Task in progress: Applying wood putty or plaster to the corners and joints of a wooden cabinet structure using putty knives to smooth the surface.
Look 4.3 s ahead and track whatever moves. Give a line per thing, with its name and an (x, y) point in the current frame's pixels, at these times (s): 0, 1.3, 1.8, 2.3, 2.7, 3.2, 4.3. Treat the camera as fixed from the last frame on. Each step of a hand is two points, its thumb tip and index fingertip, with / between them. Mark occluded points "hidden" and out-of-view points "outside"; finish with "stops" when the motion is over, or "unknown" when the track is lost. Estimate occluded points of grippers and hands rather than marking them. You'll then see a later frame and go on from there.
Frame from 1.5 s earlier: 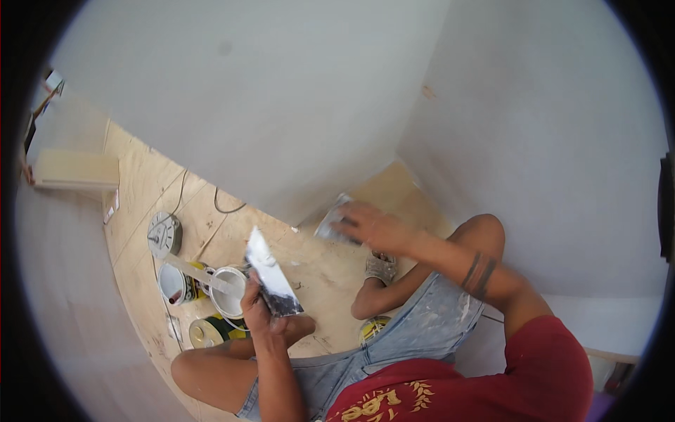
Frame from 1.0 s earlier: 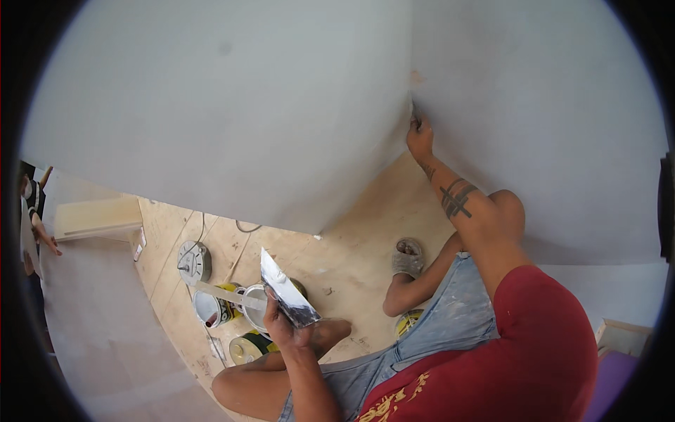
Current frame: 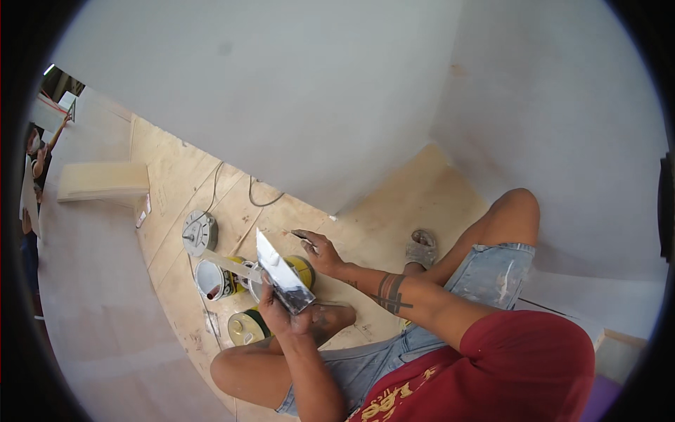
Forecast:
large wide metal putty scraper: (282, 274) (292, 250) (348, 239) (340, 242) (334, 245) (322, 254) (302, 263)
small metal putty scraper: (303, 238) (386, 232) (404, 179) (453, 77) (455, 70) (431, 97) (300, 275)
left hand: (266, 274)/(271, 261) (286, 265)/(271, 251) (339, 262)/(341, 234) (333, 257)/(324, 236) (326, 261)/(317, 241) (314, 269)/(310, 255) (283, 271)/(290, 261)
right hand: (305, 238)/(298, 226) (392, 216)/(383, 221) (424, 162)/(410, 159) (454, 79)/(459, 73) (458, 77)/(460, 69) (432, 103)/(432, 99) (325, 270)/(298, 267)

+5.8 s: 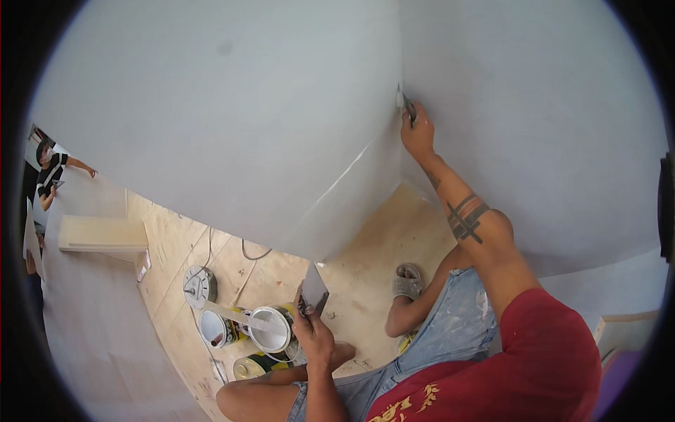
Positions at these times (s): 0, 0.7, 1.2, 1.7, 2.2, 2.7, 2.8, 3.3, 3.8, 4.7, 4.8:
large wide metal putty scraper: (313, 291) (267, 320) (297, 307) (294, 308) (284, 309) (276, 327) (281, 316) (325, 312) (295, 309) (316, 305) (326, 305)
small metal putty scraper: (405, 103) (278, 270) (315, 282) (412, 96) (344, 170) (264, 298) (290, 310) (339, 288) (405, 162) (390, 95) (390, 113)
left hand: (309, 305)/(303, 287) (250, 325)/(253, 316) (282, 307)/(286, 295) (272, 307)/(281, 294) (266, 310)/(271, 299) (261, 318)/(265, 309) (269, 315)/(274, 305) (300, 300)/(309, 289) (276, 306)/(282, 295) (299, 302)/(307, 291) (311, 303)/(320, 292)
right hand: (405, 111)/(409, 101) (282, 270)/(275, 257) (342, 290)/(314, 292) (412, 101)/(415, 94) (345, 178)/(346, 164) (291, 304)/(265, 300) (313, 309)/(287, 314) (334, 268)/(335, 271) (413, 150)/(409, 152) (403, 92)/(391, 88) (382, 203)/(362, 186)

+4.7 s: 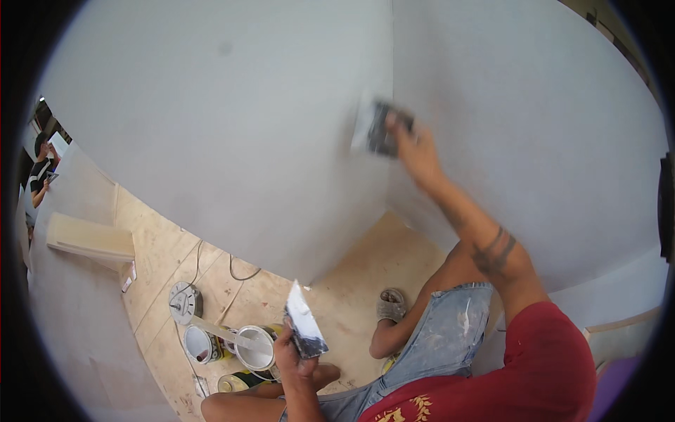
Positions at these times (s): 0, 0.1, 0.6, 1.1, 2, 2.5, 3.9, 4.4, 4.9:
large wide metal putty scraper: (304, 322) (314, 322) (288, 327) (293, 327) (279, 325) (287, 309) (281, 325) (258, 339) (279, 324)
small metal putty scraper: (381, 127) (380, 143) (377, 202) (386, 153) (288, 321) (332, 298) (337, 219) (266, 295) (335, 260)
left hand: (287, 318)/(295, 308) (299, 319)/(308, 310) (271, 321)/(279, 308) (275, 322)/(282, 313) (264, 324)/(270, 313) (280, 328)/(272, 312) (262, 330)/(265, 321) (241, 341)/(245, 333) (263, 325)/(267, 313)
right hand: (392, 124)/(382, 119) (370, 225)/(353, 209) (381, 214)/(373, 202) (386, 159)/(388, 150) (308, 321)/(288, 319) (339, 283)/(330, 284) (335, 224)/(339, 212) (277, 304)/(263, 290) (354, 267)/(334, 257)

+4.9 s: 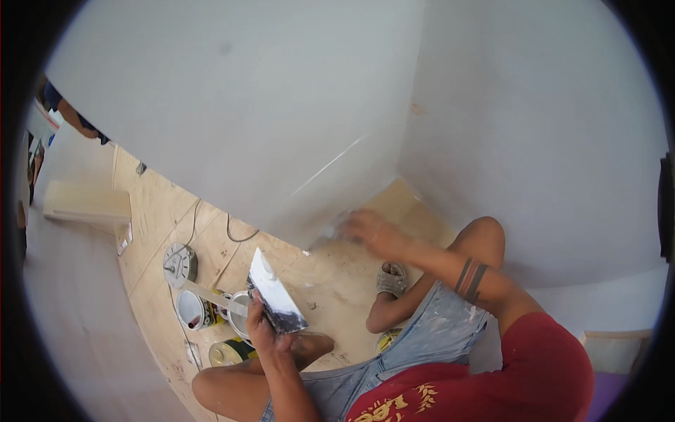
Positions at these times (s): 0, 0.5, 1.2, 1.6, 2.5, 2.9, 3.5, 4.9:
large wide metal putty scraper: (274, 294) (278, 297) (254, 299) (257, 321) (306, 291) (342, 306) (308, 283) (310, 304)
small metal putty scraper: (337, 228) (417, 105) (292, 224) (253, 295) (346, 283) (359, 248) (365, 308) (332, 327)
left hand: (256, 295)/(262, 282) (257, 293)/(265, 278) (240, 300)/(244, 291) (237, 308)/(243, 297) (275, 292)/(279, 285) (320, 288)/(334, 281) (290, 271)/(305, 258) (292, 305)/(307, 287)
right hand: (357, 236)/(338, 225) (416, 109)/(419, 102) (296, 230)/(292, 214) (274, 303)/(249, 295) (346, 273)/(334, 274) (361, 238)/(357, 249) (358, 283)/(357, 282) (361, 331)/(331, 342)

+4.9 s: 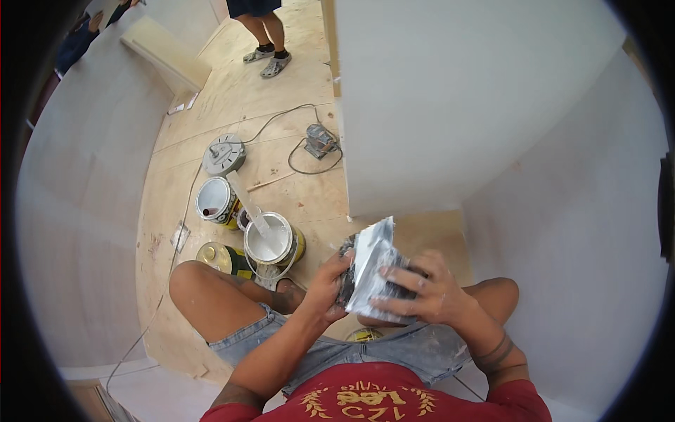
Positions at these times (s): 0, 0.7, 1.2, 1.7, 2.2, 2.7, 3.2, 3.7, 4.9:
large wide metal putty scraper: (364, 258) (327, 260) (327, 265) (321, 261) (320, 254) (350, 281) (310, 266) (270, 258) (257, 261)
small metal putty scraper: (382, 286) (388, 244) (385, 258) (372, 270) (369, 270) (376, 273) (354, 295) (295, 274) (309, 236)
left hand: (350, 250)/(369, 243) (298, 253)/(311, 244) (308, 257)/(308, 251) (310, 257)/(306, 252) (303, 246)/(304, 238) (334, 262)/(351, 260) (293, 248)/(306, 244) (250, 251)/(252, 246) (236, 259)/(240, 255)
right hand: (397, 304)/(378, 298) (394, 243)/(393, 237) (374, 271)/(378, 252) (361, 290)/(362, 272) (370, 271)/(367, 258) (363, 263)/(366, 263) (344, 277)/(347, 278) (309, 282)/(293, 269) (302, 225)/(313, 225)

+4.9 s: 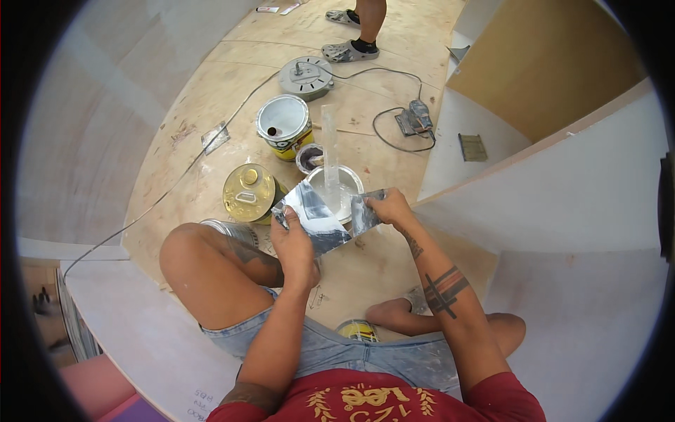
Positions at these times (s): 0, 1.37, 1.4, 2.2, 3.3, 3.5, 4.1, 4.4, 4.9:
large wide metal putty scraper: (311, 218) (368, 231) (368, 231) (363, 224) (305, 206) (300, 206) (377, 231) (383, 230) (387, 234)
small metal putty scraper: (367, 212) (424, 231) (428, 231) (406, 276) (362, 205) (366, 219) (390, 242) (398, 239) (398, 246)
left hand: (288, 206)/(292, 201) (348, 211)/(365, 207) (346, 213)/(363, 209) (338, 215)/(338, 202) (281, 196)/(286, 189) (276, 197)/(281, 190) (381, 236)/(382, 224) (380, 230)/(388, 239) (387, 238)/(395, 241)
right hand: (367, 197)/(376, 201) (433, 236)/(427, 227) (435, 234)/(429, 225) (419, 265)/(410, 257) (360, 195)/(366, 198) (365, 206)/(373, 212) (391, 262)/(392, 248) (385, 272)/(388, 255) (396, 258)/(398, 245)

